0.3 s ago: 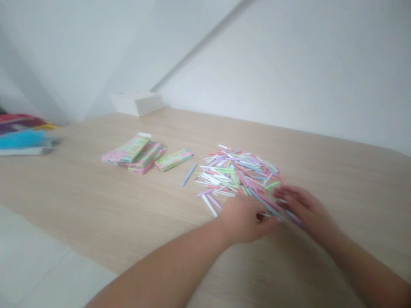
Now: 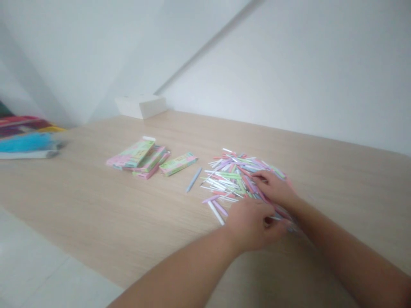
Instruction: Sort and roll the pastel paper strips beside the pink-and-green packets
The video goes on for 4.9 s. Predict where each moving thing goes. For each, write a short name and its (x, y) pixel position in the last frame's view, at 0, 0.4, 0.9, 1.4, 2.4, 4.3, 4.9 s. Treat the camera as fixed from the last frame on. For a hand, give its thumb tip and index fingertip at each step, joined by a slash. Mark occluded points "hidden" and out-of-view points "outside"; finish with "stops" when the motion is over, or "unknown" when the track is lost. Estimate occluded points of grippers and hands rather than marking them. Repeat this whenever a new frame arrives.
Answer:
light blue pen barrel: hidden hidden hidden (300, 219) (285, 225) (259, 219) (260, 222)
thin white pen refill: (275, 219) (278, 220) (275, 218) (265, 209) (262, 215) (273, 224) (271, 227)
left hand: (291, 225)/(269, 227) (292, 228)/(272, 228) (288, 223)/(273, 224) (276, 211)/(257, 216) (273, 221)/(256, 221) (260, 222)/(259, 221) (262, 224)/(260, 224)
right hand: (254, 178)/(250, 177) (237, 167)/(237, 167) (251, 166)/(250, 166) (293, 215)/(288, 221) (282, 228)/(279, 223) (283, 234)/(277, 233) (282, 233)/(274, 231)

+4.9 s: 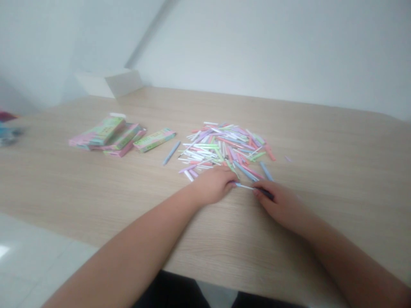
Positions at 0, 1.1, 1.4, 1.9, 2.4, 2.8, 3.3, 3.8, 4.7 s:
light blue pen barrel: (235, 184) (249, 189) (251, 187) (252, 186) (252, 187) (251, 186) (251, 186) (249, 187) (235, 169)
left hand: (237, 185)/(236, 186) (243, 187)/(246, 189) (242, 186)/(242, 189) (243, 186)/(245, 186) (243, 187)/(248, 186) (242, 186)/(244, 186) (243, 185)/(245, 185) (243, 188)/(244, 189) (227, 159)/(246, 170)
right hand: (255, 191)/(249, 191) (257, 190)/(254, 181) (259, 191)/(255, 189) (258, 192)/(258, 188) (261, 187)/(264, 199) (260, 190)/(259, 191) (259, 187)/(261, 196) (259, 190)/(256, 192) (252, 193)/(252, 196)

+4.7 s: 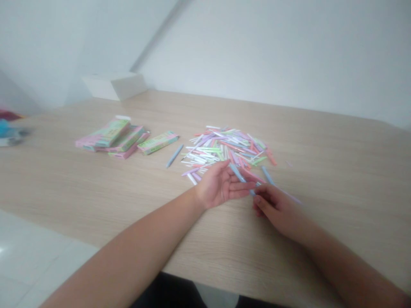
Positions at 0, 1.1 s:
left hand: (230, 162)/(249, 174) (225, 160)/(239, 168)
right hand: (254, 197)/(254, 200) (252, 209)/(243, 191)

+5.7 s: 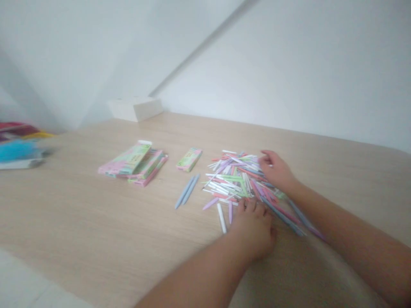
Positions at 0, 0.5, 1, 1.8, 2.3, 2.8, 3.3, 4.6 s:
pile of pastel pen parts: (244, 181) (244, 181) (242, 180) (242, 188) (246, 192) (246, 191) (248, 191) (243, 187)
left hand: (278, 228)/(270, 213) (279, 228)/(272, 213) (280, 229)/(277, 202) (284, 236)/(273, 210) (278, 232)/(269, 205) (274, 231)/(270, 210) (281, 238)/(274, 206) (284, 235)/(277, 209)
right hand: (260, 159)/(261, 152) (299, 169)/(295, 170) (248, 159)/(245, 158) (245, 176)/(238, 170) (298, 236)/(296, 208) (287, 203)/(278, 196) (284, 206)/(276, 201) (303, 201)/(294, 196)

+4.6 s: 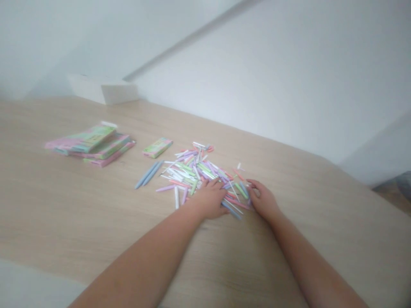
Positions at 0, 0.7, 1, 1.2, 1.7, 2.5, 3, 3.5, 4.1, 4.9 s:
left hand: (229, 212)/(229, 193) (229, 212)/(228, 194) (228, 209)/(228, 193) (224, 205)/(226, 192) (221, 197)/(224, 190) (224, 191)/(226, 192) stops
right hand: (249, 188)/(245, 184) (206, 250)/(208, 252) (215, 234)/(215, 237) (220, 223)/(216, 224) (232, 202)/(224, 198) (236, 217)/(231, 207) (230, 217)/(229, 221) (233, 220)/(222, 218) (253, 273)/(241, 250) outside/(234, 293)

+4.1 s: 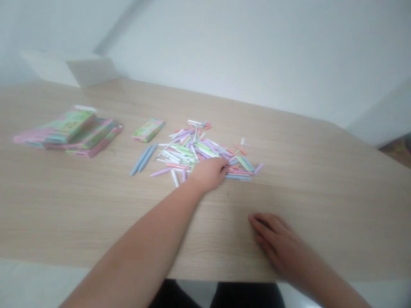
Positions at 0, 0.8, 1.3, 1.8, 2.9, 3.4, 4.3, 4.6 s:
thin white pen refill: hidden hidden hidden hidden (222, 152) (226, 156) (233, 165) (233, 166)
left hand: (227, 168)/(228, 170) (228, 169)/(228, 171) (228, 169)/(229, 171) (228, 169)/(228, 170) (220, 153)/(222, 151) (224, 159)/(226, 158) (228, 165)/(230, 166) (228, 165)/(230, 166)
right hand: (259, 239)/(247, 220) (257, 278)/(243, 258) (243, 289)/(222, 282) (250, 255)/(238, 253) (212, 155)/(213, 147) (237, 164)/(235, 159) (235, 168)/(234, 166) (235, 168)/(234, 166)

